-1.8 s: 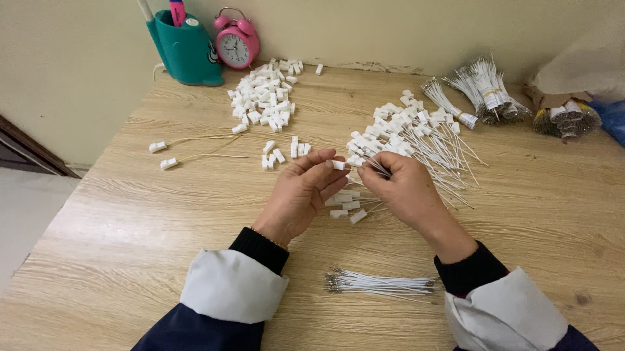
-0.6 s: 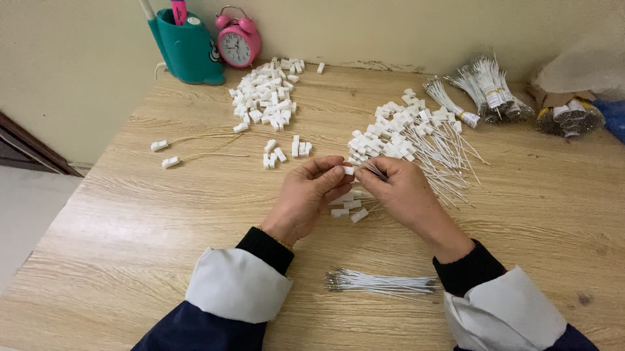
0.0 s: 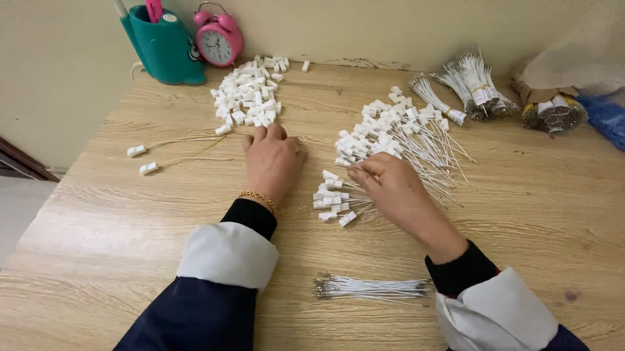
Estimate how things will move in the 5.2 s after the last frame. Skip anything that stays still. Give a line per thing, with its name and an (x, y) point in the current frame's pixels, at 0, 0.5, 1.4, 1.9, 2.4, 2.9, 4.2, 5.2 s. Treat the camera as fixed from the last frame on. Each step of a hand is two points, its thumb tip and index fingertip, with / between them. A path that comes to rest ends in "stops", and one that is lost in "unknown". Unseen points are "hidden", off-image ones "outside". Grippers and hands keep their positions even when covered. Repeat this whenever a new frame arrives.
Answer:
white plastic connector: hidden hidden (319, 162) (322, 162) (329, 165) (335, 170) (336, 182) hidden
left hand: (300, 153)/(296, 145) (326, 160)/(326, 152) (311, 156)/(312, 151) (313, 155)/(310, 152) (320, 160)/(316, 156) (328, 167)/(327, 159) (332, 176)/(327, 167) (300, 156)/(300, 150)
right hand: (351, 172)/(356, 180) (348, 166)/(341, 179) (350, 173)/(349, 174) (350, 174)/(348, 175) (349, 172)/(349, 176) (350, 176)/(345, 177) (356, 177)/(351, 178) (350, 163)/(351, 168)

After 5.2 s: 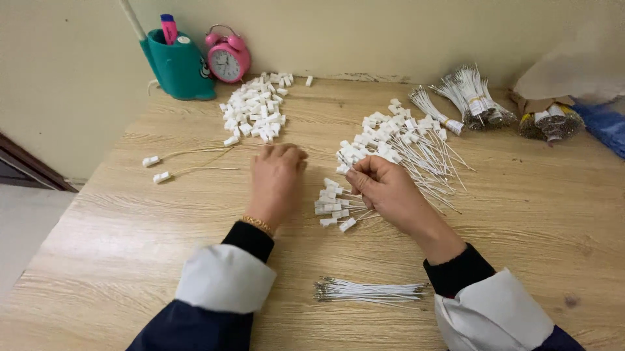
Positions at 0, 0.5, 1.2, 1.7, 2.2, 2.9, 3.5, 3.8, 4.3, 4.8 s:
white plastic connector: hidden hidden hidden (332, 173) (334, 183) (340, 187) hidden hidden hidden hidden
handful of thin white wires: (359, 171) (354, 178) (362, 171) (367, 176) (362, 181) (363, 183) (367, 173) (366, 163) (354, 173) (364, 177)
left hand: (305, 165)/(304, 160) (332, 169)/(334, 170) (328, 171)/(337, 166) (325, 176)/(330, 162) (332, 183)/(334, 170) (339, 189)/(336, 168) (295, 147)/(295, 149) (315, 148)/(319, 138) (321, 165)/(323, 157) (317, 161)/(320, 160)
right hand: (350, 171)/(352, 176) (341, 180)/(344, 183) (350, 171)/(351, 171) (353, 178)/(352, 180) (349, 187)/(348, 187) (349, 189)/(347, 191) (356, 175)/(354, 169) (358, 164)/(356, 156) (347, 179)/(347, 175) (349, 179)/(349, 175)

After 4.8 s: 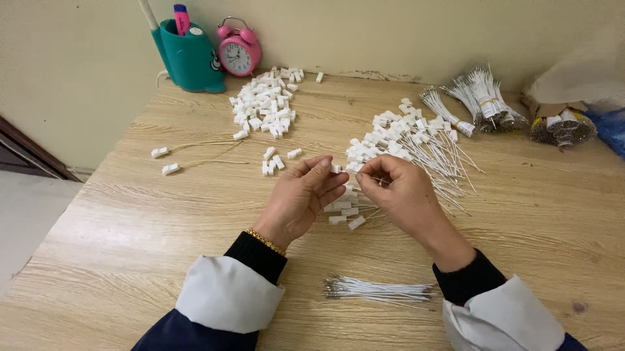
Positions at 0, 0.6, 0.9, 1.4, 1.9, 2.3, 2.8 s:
white plastic connector: (336, 169) (339, 171) (344, 174) (345, 176) (356, 176) hidden hidden
small bunch of wires with white connectors: (351, 208) (351, 208) (351, 208) (351, 208) (351, 208) (345, 201) (355, 177)
left hand: (327, 159)/(329, 159) (333, 162)/(332, 165) (338, 165)/(336, 166) (340, 168)/(338, 171) (315, 159)/(314, 147) (296, 161)/(303, 148) (296, 166)/(307, 159)
right hand: (359, 179)/(359, 175) (358, 178)/(360, 177) (355, 176)/(357, 179) (353, 180)/(355, 181) (370, 183)/(369, 179) (352, 229)/(347, 181) (365, 190)/(360, 169)

